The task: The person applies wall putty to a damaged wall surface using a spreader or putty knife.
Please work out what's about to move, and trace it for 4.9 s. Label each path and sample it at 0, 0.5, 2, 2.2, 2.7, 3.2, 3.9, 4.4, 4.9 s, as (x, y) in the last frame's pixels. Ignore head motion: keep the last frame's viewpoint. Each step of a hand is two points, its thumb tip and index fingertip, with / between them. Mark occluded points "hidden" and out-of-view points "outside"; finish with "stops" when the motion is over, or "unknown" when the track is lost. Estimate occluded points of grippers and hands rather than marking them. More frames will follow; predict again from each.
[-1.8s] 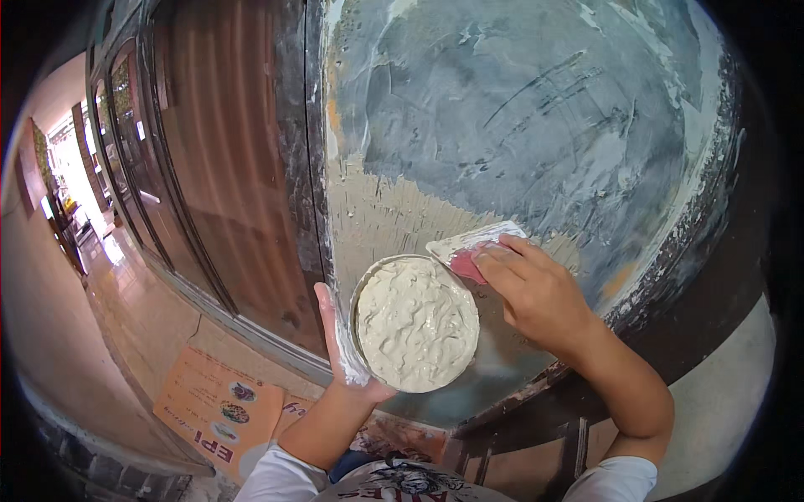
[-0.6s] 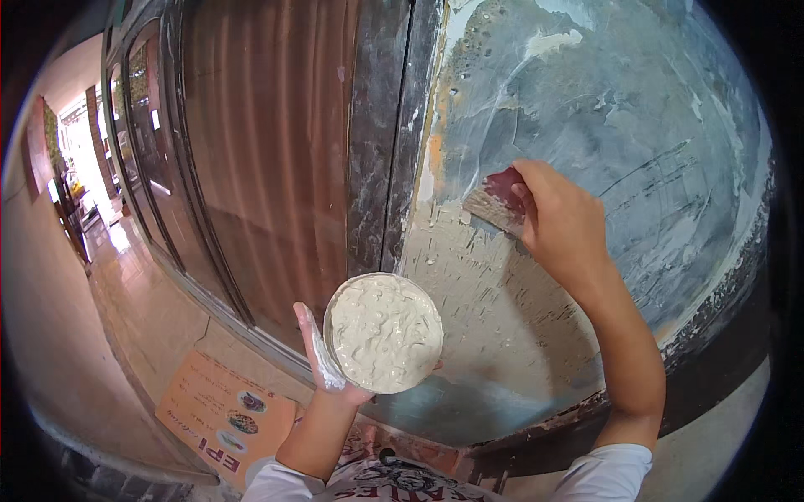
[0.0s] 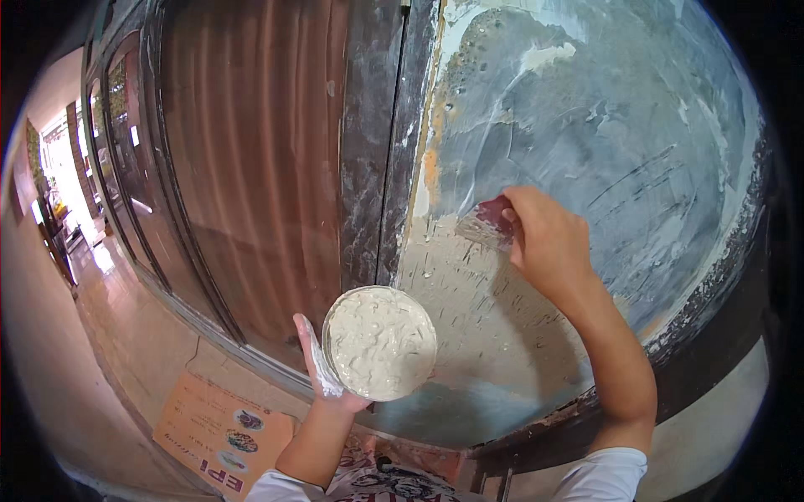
round tub of putty: (379, 343) (377, 346) hidden (363, 349) (368, 351) (396, 366) (443, 394) (469, 404) (476, 406)
red putty spreader: (490, 222) (502, 214) (496, 248) (510, 223) (512, 295) (478, 378) (539, 385) (543, 375) (537, 376)
right hand: (513, 216)/(508, 200) (529, 201)/(527, 186) (520, 233)/(518, 218) (539, 206)/(537, 194) (544, 271)/(538, 260) (494, 355)/(484, 350) (551, 390)/(551, 380) (547, 412)/(538, 397) (537, 413)/(529, 402)

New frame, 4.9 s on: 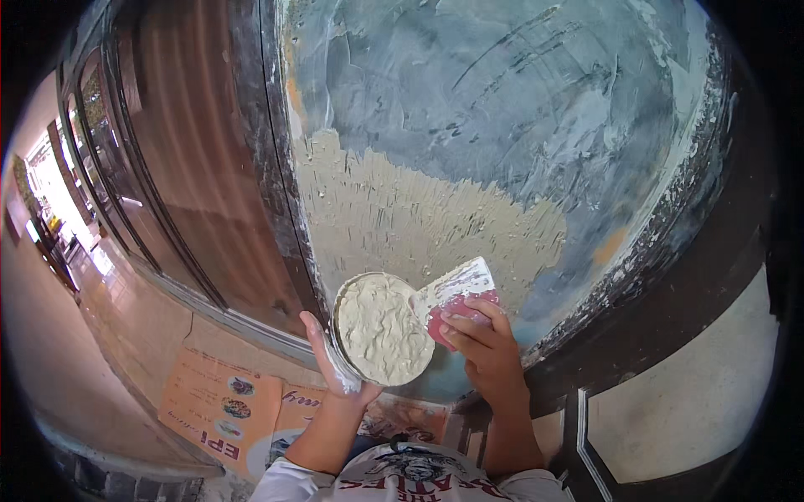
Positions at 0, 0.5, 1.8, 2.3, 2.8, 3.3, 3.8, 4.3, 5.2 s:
round tub of putty: (383, 329) (384, 329) (412, 341) (379, 323) (348, 302) (324, 310) (307, 320) (308, 319) (312, 314)
red putty spreader: (456, 299) (454, 301) (465, 294) (439, 295) (416, 182) (384, 130) (389, 140) (396, 124) (408, 127)
left hand: (296, 313)/(375, 287) (300, 311)/(375, 287) (331, 317)/(406, 300) (298, 314)/(367, 284) (275, 295)/(339, 265) (257, 306)/(307, 273) (243, 311)/(299, 282) (244, 310)/(300, 281) (249, 306)/(294, 276)
right hand: (464, 345)/(445, 328) (462, 346)/(444, 331) (476, 333)/(460, 320) (460, 319)/(451, 305) (438, 176)/(438, 158) (399, 114)/(399, 100) (404, 124)/(404, 111) (407, 105)/(409, 92) (421, 106)/(426, 92)

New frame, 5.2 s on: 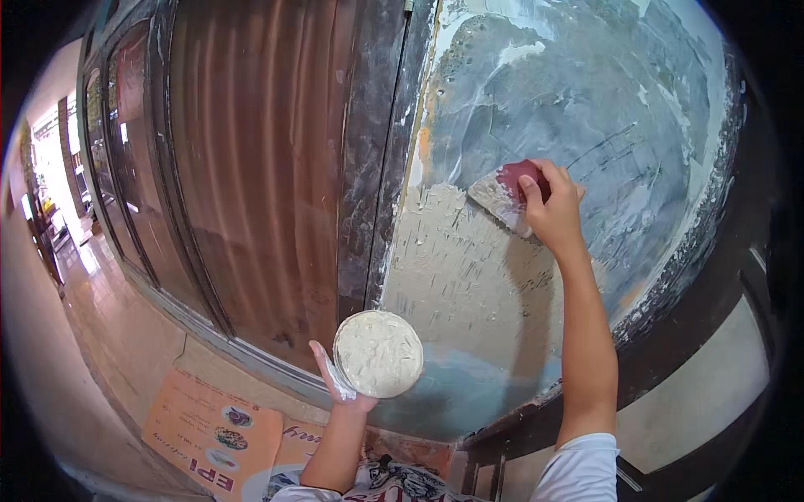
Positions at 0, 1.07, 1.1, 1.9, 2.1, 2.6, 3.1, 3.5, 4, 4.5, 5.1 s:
round tub of putty: (378, 355) (375, 354) (375, 353) (366, 349) (369, 346) (387, 331) (422, 300) (449, 299) (478, 310) (478, 322) (438, 333)
red putty spreader: (507, 195) (503, 199) (503, 199) (500, 194) (500, 187) (518, 176) (516, 273) (547, 276) (556, 274) (540, 270) (515, 236)
left hand: (307, 345)/(361, 317) (305, 340)/(367, 315) (305, 340)/(367, 315) (294, 338)/(351, 310) (298, 334)/(359, 308) (311, 313)/(380, 290) (331, 272)/(412, 248) (346, 277)/(435, 248) (379, 285)/(468, 259) (378, 298)/(467, 271) (343, 305)/(428, 285)
right hand: (523, 179)/(525, 167) (513, 196)/(513, 185) (516, 193)/(516, 182) (519, 181)/(522, 169) (515, 175)/(519, 162) (536, 162)/(538, 155) (530, 293)/(525, 289) (551, 315)/(548, 318) (555, 319)/(552, 310) (540, 312)/(538, 305) (531, 263)/(526, 254)

